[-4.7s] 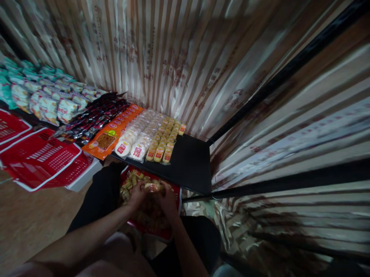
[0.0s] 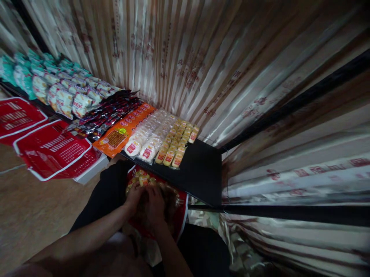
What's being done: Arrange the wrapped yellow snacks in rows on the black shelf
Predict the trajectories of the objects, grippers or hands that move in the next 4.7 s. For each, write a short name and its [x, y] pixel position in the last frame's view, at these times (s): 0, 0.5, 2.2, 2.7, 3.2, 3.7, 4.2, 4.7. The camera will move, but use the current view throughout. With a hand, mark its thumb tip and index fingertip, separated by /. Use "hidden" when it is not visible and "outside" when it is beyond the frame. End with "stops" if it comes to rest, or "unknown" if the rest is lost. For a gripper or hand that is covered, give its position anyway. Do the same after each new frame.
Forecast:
yellow wrapped snack: hidden [157, 185] [192, 140] stops
left hand: [146, 185]/[144, 182] [157, 191]/[157, 183] unknown
right hand: [148, 196]/[143, 189] [161, 193]/[160, 186] [194, 143]/[193, 142] unknown

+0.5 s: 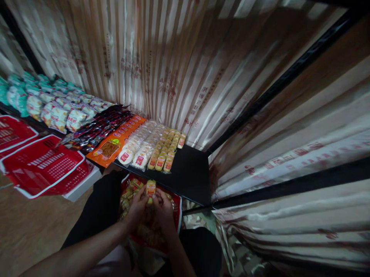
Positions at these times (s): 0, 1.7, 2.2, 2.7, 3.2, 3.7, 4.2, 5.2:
yellow wrapped snack: [151, 189] [182, 146] stops
right hand: [155, 195]/[153, 189] [183, 149]/[182, 148] unknown

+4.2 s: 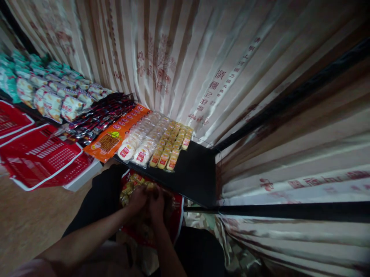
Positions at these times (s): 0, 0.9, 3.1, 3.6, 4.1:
yellow wrapped snack: hidden [188, 173] [184, 147] stops
left hand: [144, 193]/[148, 188] [185, 181]/[185, 171] [185, 192]/[185, 182] [140, 191]/[144, 188] [137, 177]/[136, 178]
right hand: [152, 194]/[154, 186] [187, 178]/[189, 174] unknown

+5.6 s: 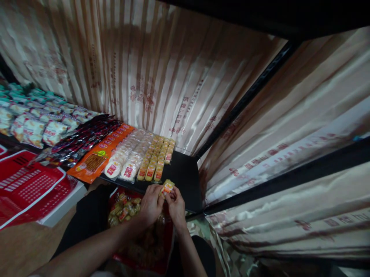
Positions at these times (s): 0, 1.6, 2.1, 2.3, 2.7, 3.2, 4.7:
yellow wrapped snack: [168, 188] [170, 158] stops
left hand: [161, 195]/[166, 188] [173, 168]/[173, 164] unknown
right hand: [166, 192]/[169, 185] [172, 164]/[173, 160] unknown

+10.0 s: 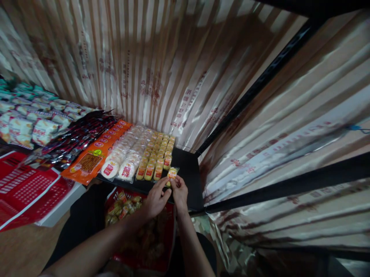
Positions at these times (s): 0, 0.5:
yellow wrapped snack: [172, 175] [168, 166]
left hand: [168, 189]/[170, 179] [170, 179]/[169, 171]
right hand: [171, 179]/[173, 176] [169, 169]/[170, 166]

